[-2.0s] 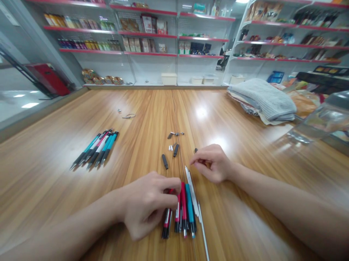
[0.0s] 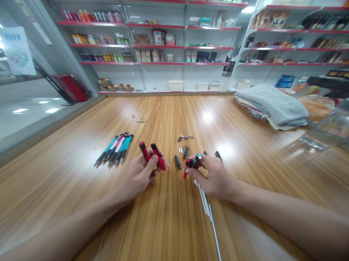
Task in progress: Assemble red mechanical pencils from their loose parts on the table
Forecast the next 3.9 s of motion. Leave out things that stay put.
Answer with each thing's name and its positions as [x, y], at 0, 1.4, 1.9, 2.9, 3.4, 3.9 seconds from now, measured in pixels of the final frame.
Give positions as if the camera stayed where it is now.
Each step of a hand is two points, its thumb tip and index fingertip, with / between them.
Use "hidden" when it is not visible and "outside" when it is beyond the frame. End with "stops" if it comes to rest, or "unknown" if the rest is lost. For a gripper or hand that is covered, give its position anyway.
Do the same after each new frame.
red pencil barrel: [145, 152] [168, 222] [176, 225] [177, 231] [132, 135] [149, 117]
red pencil barrel: [158, 157] [176, 184] [178, 183] [178, 187] stops
red pencil barrel: [187, 167] [179, 194] [180, 197] stops
teal pencil barrel: [196, 161] [185, 201] [186, 202] [189, 204] stops
left hand: [158, 158]/[163, 159] [182, 210]/[188, 176] [190, 211]/[192, 188] [168, 227]/[176, 231] [137, 136]/[138, 135] [153, 120]/[149, 120]
right hand: [189, 173]/[188, 168] [197, 187]/[196, 183] [194, 183]/[196, 182] [195, 170]/[196, 174] [192, 166]/[193, 168] [190, 165]/[191, 167]

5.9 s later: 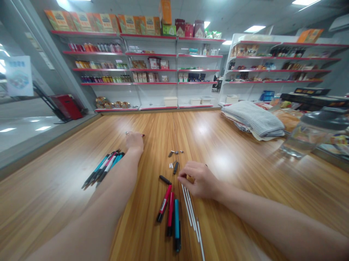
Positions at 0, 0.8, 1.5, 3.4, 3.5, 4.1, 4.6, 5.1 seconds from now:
red pencil barrel: [143, 136] [144, 133] [169, 165] [145, 159] [156, 161] [156, 170] [169, 187] [175, 189]
left hand: [139, 137]/[138, 138] [141, 135]/[140, 135] [182, 168]/[182, 170] [150, 159]/[153, 155] [157, 165]/[159, 158] [160, 171]/[160, 167] [166, 187]/[175, 184] [172, 192]/[182, 185]
right hand: [182, 180]/[182, 181] [180, 178]/[180, 180] [174, 184]/[173, 163] unknown

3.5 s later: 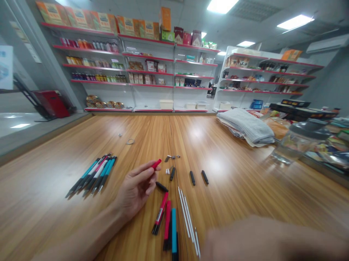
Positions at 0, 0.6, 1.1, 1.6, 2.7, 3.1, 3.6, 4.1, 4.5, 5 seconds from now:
red pencil barrel: [153, 167] [153, 176] [166, 196] [173, 197] [166, 200] [167, 195] [164, 192] [158, 187] [158, 186] [154, 188]
left hand: [154, 171]/[156, 163] [158, 178]/[158, 173] [164, 196]/[173, 192] [170, 201]/[180, 193] [170, 200]/[174, 200] [171, 199]/[174, 192] [169, 195]/[170, 191] [163, 189]/[164, 189] [163, 189]/[164, 189] [160, 187]/[162, 189]

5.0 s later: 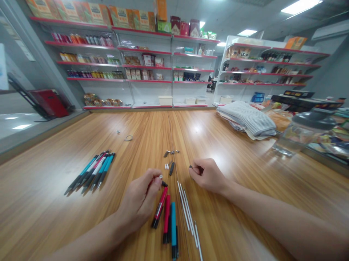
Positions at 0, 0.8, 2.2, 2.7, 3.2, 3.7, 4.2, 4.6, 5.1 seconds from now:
red pencil barrel: [153, 183] [154, 183] [154, 184] [151, 181] [153, 180] [157, 178] [153, 182] [166, 186] hidden
thin white refill tube: [188, 210] [188, 212] [169, 181] [175, 171] [175, 172] [176, 172] [175, 173] [173, 183] [176, 184]
left hand: [159, 182]/[161, 184] [163, 183]/[163, 181] [163, 185]/[165, 183] [160, 181]/[161, 179] [161, 181]/[162, 178] [161, 181]/[164, 177] [162, 181]/[165, 177] [168, 190]/[173, 186] [169, 189]/[173, 186]
right hand: [193, 173]/[201, 175] [196, 202]/[187, 203] [192, 182]/[183, 182] [194, 172]/[187, 171] [195, 171]/[188, 171] [197, 171]/[187, 170] [196, 173]/[188, 172] [191, 181]/[181, 180] [187, 182]/[186, 183]

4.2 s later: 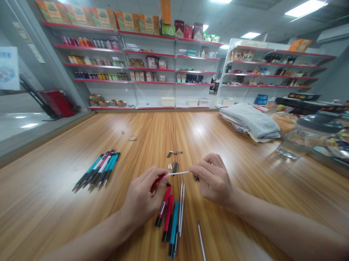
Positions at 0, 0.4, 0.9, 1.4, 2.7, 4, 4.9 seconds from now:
red pencil barrel: [157, 181] [170, 186] hidden hidden hidden hidden hidden
thin white refill tube: [180, 173] [180, 182] [182, 183] [176, 174] [174, 176] [177, 180] [178, 181]
left hand: [166, 180]/[169, 177] [172, 190]/[177, 185] [173, 188]/[177, 186] [168, 180]/[171, 180] [163, 182]/[167, 183] [169, 184]/[170, 186] [171, 185]/[172, 187]
right hand: [200, 173]/[191, 172] [194, 181]/[185, 180] [190, 182]/[189, 183] [182, 183]/[180, 174] [191, 178]/[188, 179] [192, 178]/[189, 179] [196, 172]/[195, 172]

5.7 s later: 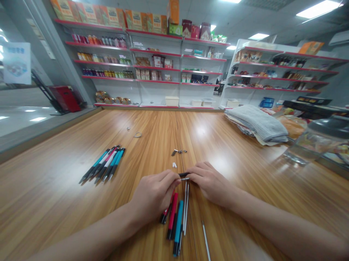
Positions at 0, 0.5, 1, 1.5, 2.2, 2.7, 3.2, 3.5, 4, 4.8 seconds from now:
red pencil barrel: hidden hidden hidden hidden [176, 185] hidden hidden hidden hidden [149, 164]
black pencil grip: [184, 175] [199, 175] [197, 177] [192, 180] [186, 183] [185, 185] [188, 187] [189, 188] [189, 189] [153, 152]
left hand: [176, 183]/[178, 184] [175, 183]/[177, 184] [175, 183]/[177, 184] [178, 186]/[180, 185] [180, 190]/[183, 184] [181, 190]/[185, 184] [181, 190]/[179, 191] [180, 190]/[179, 193] [180, 194]/[183, 192] [159, 161]/[159, 163]
right hand: [196, 180]/[187, 181] [196, 175]/[193, 174] [193, 181]/[193, 179] [192, 185]/[188, 178] [195, 186]/[190, 181] [193, 188]/[191, 185] [192, 192]/[188, 185] [191, 193]/[189, 189] [191, 195]/[191, 192] [193, 147]/[194, 149]

